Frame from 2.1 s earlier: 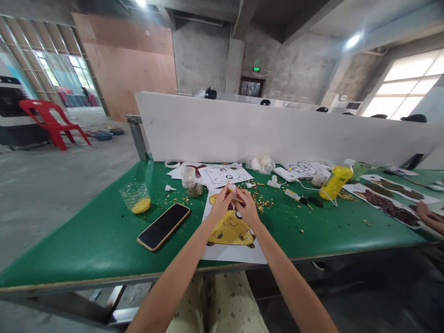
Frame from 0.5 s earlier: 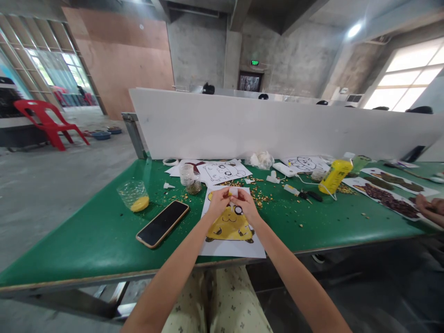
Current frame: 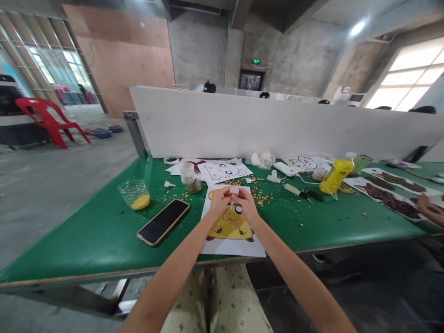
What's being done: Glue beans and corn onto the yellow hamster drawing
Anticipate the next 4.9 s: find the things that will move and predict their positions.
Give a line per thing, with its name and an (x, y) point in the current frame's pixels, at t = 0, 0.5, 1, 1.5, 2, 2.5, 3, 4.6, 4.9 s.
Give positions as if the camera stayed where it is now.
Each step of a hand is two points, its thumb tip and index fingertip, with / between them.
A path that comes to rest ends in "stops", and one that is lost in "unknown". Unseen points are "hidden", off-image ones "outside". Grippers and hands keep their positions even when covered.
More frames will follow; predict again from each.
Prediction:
left hand: (231, 198)/(237, 195) (235, 192)/(238, 187) (237, 188)/(236, 185) (236, 187)/(235, 186) (236, 196)/(238, 195) (236, 197)/(238, 194) (235, 196)/(238, 195) (238, 193)/(237, 186) (238, 195)/(238, 189)
right hand: (232, 196)/(232, 191) (234, 192)/(234, 185) (237, 191)/(236, 185) (239, 189)/(237, 186) (233, 195)/(231, 191) (233, 195)/(231, 190) (234, 194)/(232, 191) (237, 189)/(233, 184) (232, 194)/(230, 188)

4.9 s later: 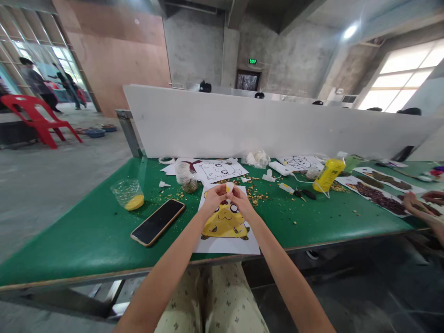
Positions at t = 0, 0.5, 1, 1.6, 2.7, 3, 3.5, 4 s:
right hand: (227, 193)/(225, 187) (227, 194)/(226, 191) (228, 193)/(228, 193) (235, 187)/(231, 185) (226, 197)/(224, 192) (227, 196)/(225, 192) (227, 195)/(226, 195) (228, 192)/(227, 186)

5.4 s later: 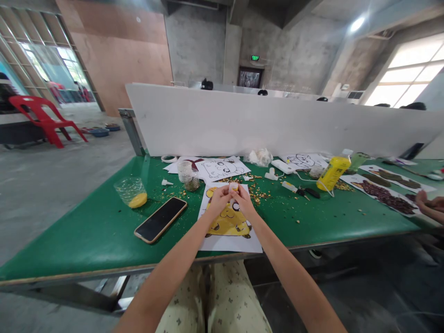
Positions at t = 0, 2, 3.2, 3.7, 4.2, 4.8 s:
left hand: (237, 194)/(238, 193) (240, 195)/(241, 189) (235, 193)/(235, 188) (234, 194)/(234, 181) (230, 188)/(228, 178) (230, 191)/(230, 179)
right hand: (231, 191)/(230, 186) (235, 190)/(236, 186) (241, 183)/(242, 188) (233, 185)/(228, 188) (239, 188)/(241, 191) (234, 188)/(233, 180)

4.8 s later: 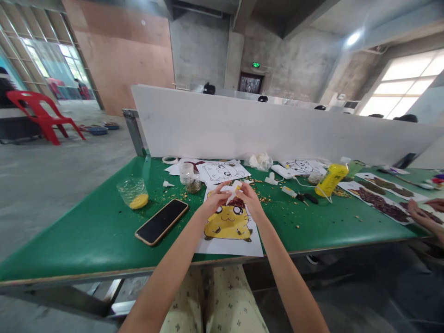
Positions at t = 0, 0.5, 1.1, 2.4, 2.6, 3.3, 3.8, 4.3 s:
small white glue bottle with yellow label: (235, 189) (298, 156) (243, 191) (235, 194) stops
left hand: (233, 194)/(232, 182) (213, 180)/(218, 181) (223, 186)/(224, 183) (240, 202)/(242, 190) (241, 201)/(241, 194) stops
right hand: (237, 191)/(236, 184) (282, 164)/(291, 155) (239, 191)/(240, 187) (233, 197)/(233, 194) stops

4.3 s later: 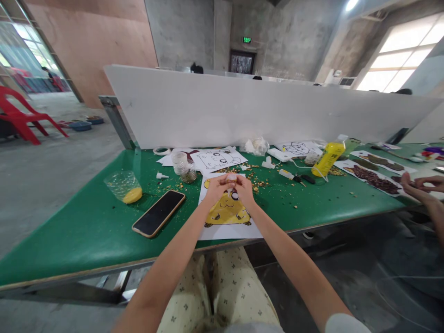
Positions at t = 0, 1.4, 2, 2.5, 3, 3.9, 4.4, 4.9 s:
left hand: (237, 185)/(236, 179) (235, 186)/(228, 183) (237, 187)/(237, 181) (239, 185)/(239, 182) unknown

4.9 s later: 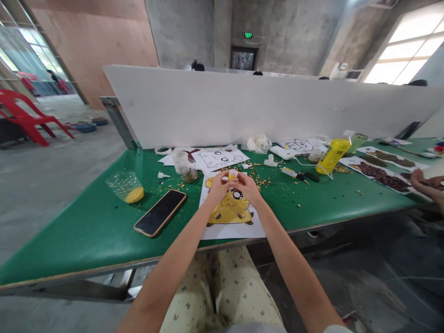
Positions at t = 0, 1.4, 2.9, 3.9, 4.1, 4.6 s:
left hand: (236, 182)/(235, 173) (234, 181)/(237, 183) stops

